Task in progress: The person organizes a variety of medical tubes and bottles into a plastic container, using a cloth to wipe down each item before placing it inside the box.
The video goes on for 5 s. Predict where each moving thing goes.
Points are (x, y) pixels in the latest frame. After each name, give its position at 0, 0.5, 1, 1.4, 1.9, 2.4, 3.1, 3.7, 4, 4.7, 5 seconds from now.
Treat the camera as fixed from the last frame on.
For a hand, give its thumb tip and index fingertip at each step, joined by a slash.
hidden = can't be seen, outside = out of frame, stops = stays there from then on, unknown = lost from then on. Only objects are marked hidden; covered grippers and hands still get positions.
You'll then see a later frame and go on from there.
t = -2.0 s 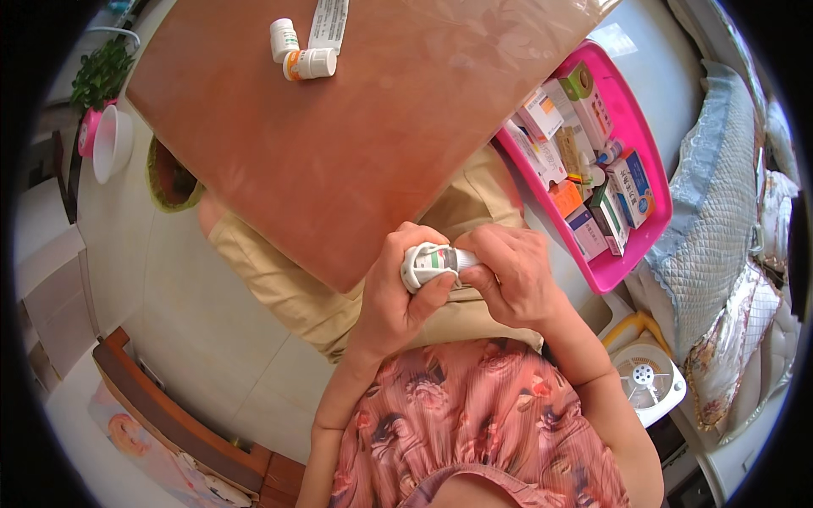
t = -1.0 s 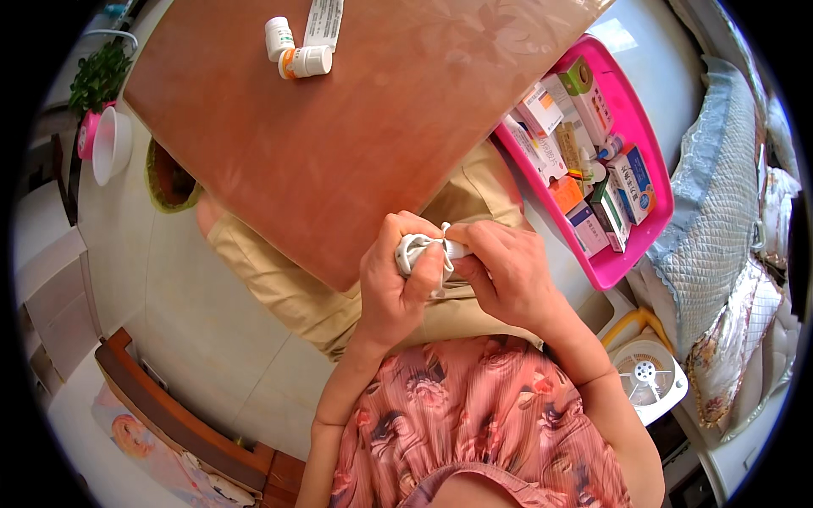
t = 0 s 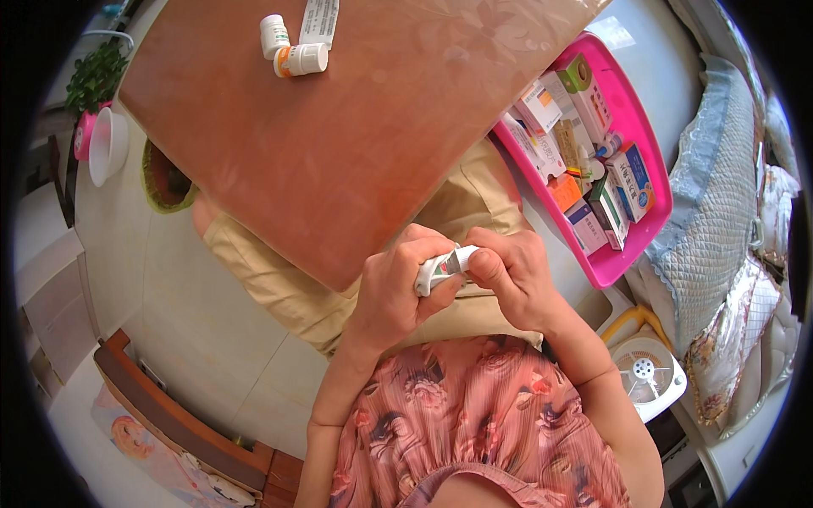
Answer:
white wiping cloth: (426, 277) (424, 256) (427, 249) (420, 258) (418, 223) (472, 219) (545, 223) (535, 219) (485, 189) (307, 199) (336, 199)
small dropper bottle with green-marked label: (452, 263) (450, 250) (447, 249) (453, 250) (458, 234) (541, 227) (604, 257) (607, 248) (606, 250) (602, 255) (599, 257)
white pill bottle with orange label: (301, 60) (301, 60) (301, 60) (301, 60) (301, 60) (301, 60) (301, 60) (301, 60) (301, 60) (310, 85) (374, 187)
left hand: (463, 273)/(442, 242) (453, 255)/(433, 233) (419, 220)/(427, 230) (394, 226)/(428, 227) (419, 216)/(432, 211) (464, 178)/(469, 191) (559, 216)/(550, 214) (550, 208)/(542, 205) (499, 178)/(489, 179) (268, 183)/(298, 162) (332, 207)/(340, 155)
right hand: (457, 265)/(468, 261) (454, 258)/(464, 242) (448, 247)/(457, 242) (480, 230)/(467, 237) (477, 224)/(471, 227) (549, 230)/(546, 224) (602, 259)/(602, 254) (611, 242)/(610, 239) (554, 179)/(553, 174) (345, 100)/(329, 63) (394, 212)/(378, 160)

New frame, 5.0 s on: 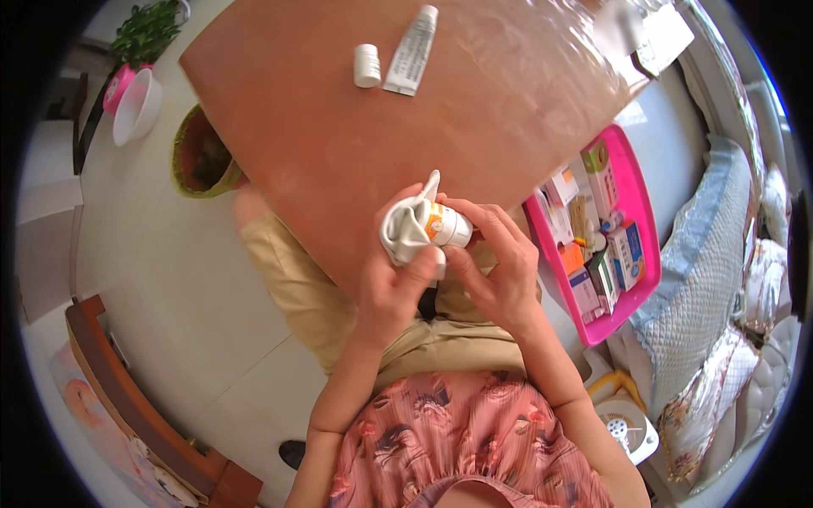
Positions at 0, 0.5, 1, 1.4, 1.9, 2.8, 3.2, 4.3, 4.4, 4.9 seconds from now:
white wiping cloth: (406, 229) (399, 251) (431, 274) (440, 286) (433, 285) (448, 277) (429, 271) (462, 261) (466, 265) (459, 259)
white pill bottle with orange label: (447, 226) (451, 269) (465, 284) (473, 282) (463, 293) (477, 276) (472, 275) (491, 272) (491, 270) (488, 264)
left hand: (409, 234)/(413, 192) (367, 255)/(416, 226) (452, 279)/(442, 255) (456, 281)/(450, 266) (418, 268)/(433, 261) (454, 275)/(456, 266) (411, 250)/(430, 244) (469, 269)/(473, 252) (468, 270)/(475, 253) (489, 277)/(471, 228)
right hand: (448, 251)/(449, 204) (458, 296)/(467, 248) (473, 295)/(468, 260) (480, 286)/(479, 258) (456, 303)/(460, 269) (468, 283)/(470, 252) (466, 285)/(474, 249) (487, 281)/(497, 251) (484, 280)/(495, 250) (468, 280)/(493, 246)

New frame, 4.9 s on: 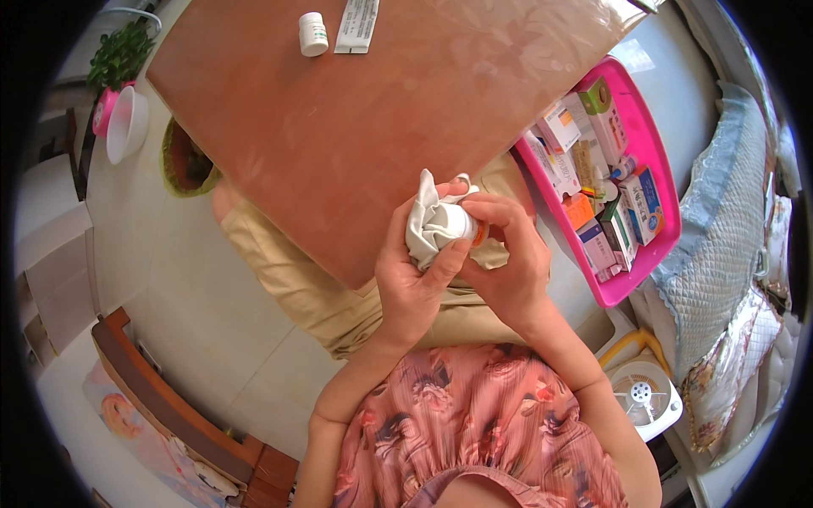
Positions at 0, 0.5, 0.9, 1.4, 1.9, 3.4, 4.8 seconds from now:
white wiping cloth: (428, 224) (405, 228) (392, 231) (396, 233) (396, 235) (429, 239) (445, 232)
white pill bottle with orange label: (462, 226) (453, 241) (437, 244) (440, 246) (439, 249) (449, 243) (477, 241)
left hand: (463, 241)/(441, 186) (422, 244)/(424, 204) (413, 248)/(414, 213) (415, 250)/(416, 215) (413, 248)/(412, 216) (440, 249)/(435, 201) (459, 239)/(462, 215)
right hand: (450, 245)/(471, 204) (436, 269)/(469, 215) (434, 272)/(453, 220) (442, 259)/(447, 227) (433, 265)/(447, 228) (464, 248)/(457, 206) (472, 261)/(488, 220)

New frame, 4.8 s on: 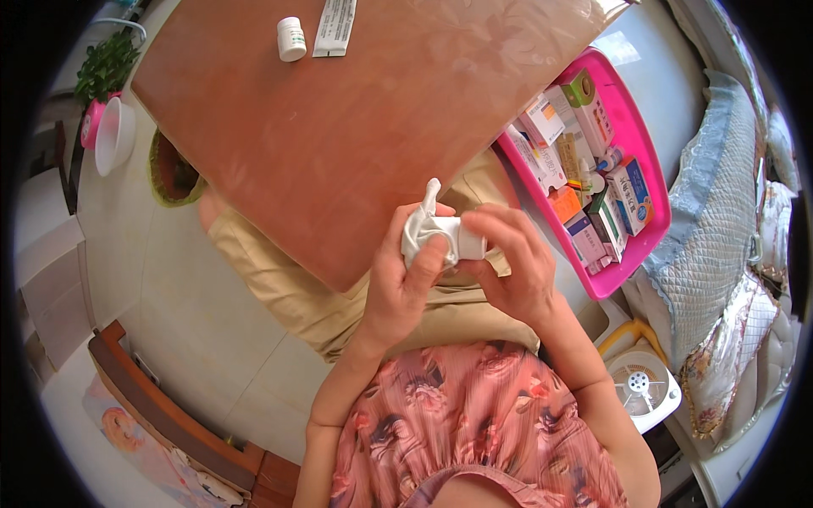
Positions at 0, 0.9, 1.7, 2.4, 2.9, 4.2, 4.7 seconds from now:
white wiping cloth: (427, 231) (436, 251) (508, 218) (503, 205) (352, 201) (316, 158) (320, 164)
white pill bottle with orange label: (460, 239) (467, 239) (537, 245) hidden hidden (574, 226) (574, 226)
white ointment tube: (335, 25) (335, 25) (335, 25) (335, 25) (335, 25) (377, 161) (378, 162)
left hand: (440, 237)/(444, 213) (458, 261)/(436, 216) (519, 219)/(507, 208) (512, 205)/(508, 196) (351, 194)/(363, 183) (333, 185)/(324, 150) (340, 192)/(328, 166)
right hand: (456, 259)/(470, 217) (465, 262)/(472, 215) (550, 259)/(549, 225) (592, 208)/(597, 199) (394, 38)/(368, 17) (432, 179)/(441, 152) (435, 181)/(441, 154)

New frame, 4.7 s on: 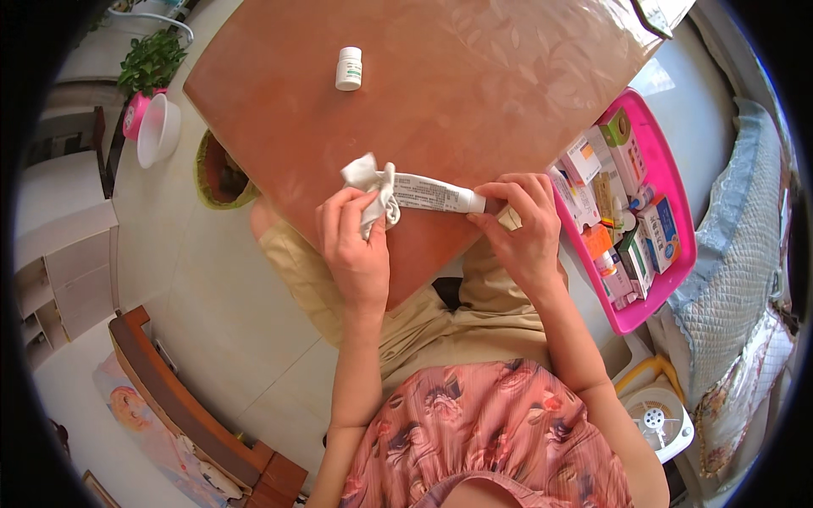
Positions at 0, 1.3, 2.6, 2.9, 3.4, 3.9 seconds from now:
white wiping cloth: (375, 190) (388, 203) (381, 230) (383, 209) (364, 200) (379, 175)
white ointment tube: (428, 193) (418, 219) (414, 232) (414, 223) (407, 221) (427, 204)
left hand: (391, 218)/(382, 194) (387, 235)/(384, 206) (364, 238)/(365, 221) (381, 231)/(375, 197) (375, 231)/(361, 199) (384, 210)/(370, 176)
right hand: (480, 215)/(487, 191) (465, 236)/(468, 214) (458, 240)/(461, 216) (451, 238)/(465, 215) (460, 234)/(453, 209) (472, 217)/(466, 197)

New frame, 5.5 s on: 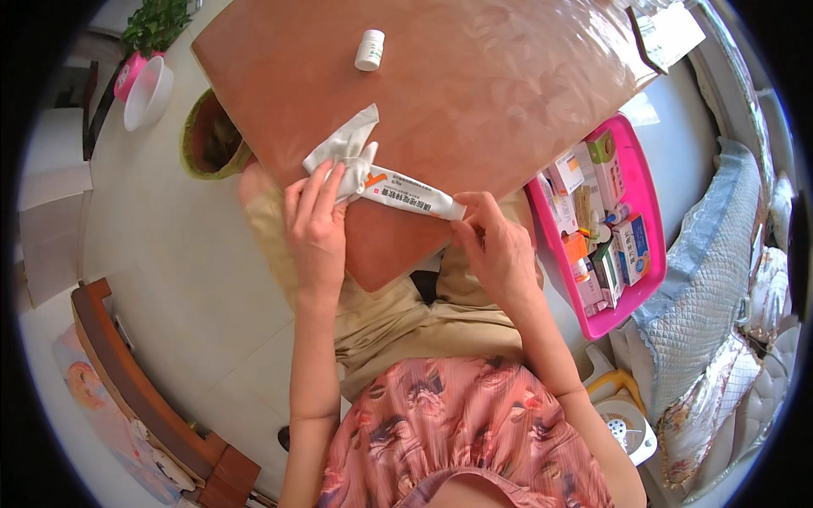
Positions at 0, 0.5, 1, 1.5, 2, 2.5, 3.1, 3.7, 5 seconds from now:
white wiping cloth: (346, 152) (390, 170) (371, 165) (338, 151) (402, 171) (428, 178) (375, 150) (346, 183) (566, 224)
white ointment tube: (406, 193) (414, 201) (415, 196) (405, 188) (433, 192) (412, 187) (427, 191) (444, 186) (598, 207)
left hand: (342, 203)/(343, 167) (390, 218)/(397, 185) (386, 213)/(390, 178) (340, 199)/(356, 166) (397, 201)/(397, 173) (432, 206)/(441, 171) (393, 184)/(401, 152) (352, 209)/(351, 178) (568, 213)/(566, 204)
right hand: (459, 223)/(465, 203) (453, 226)/(463, 208) (453, 223)/(464, 206) (453, 218)/(461, 202) (467, 222)/(478, 207) (458, 227)/(474, 213) (465, 223)/(480, 209) (494, 219)/(500, 216) (602, 245)/(616, 244)

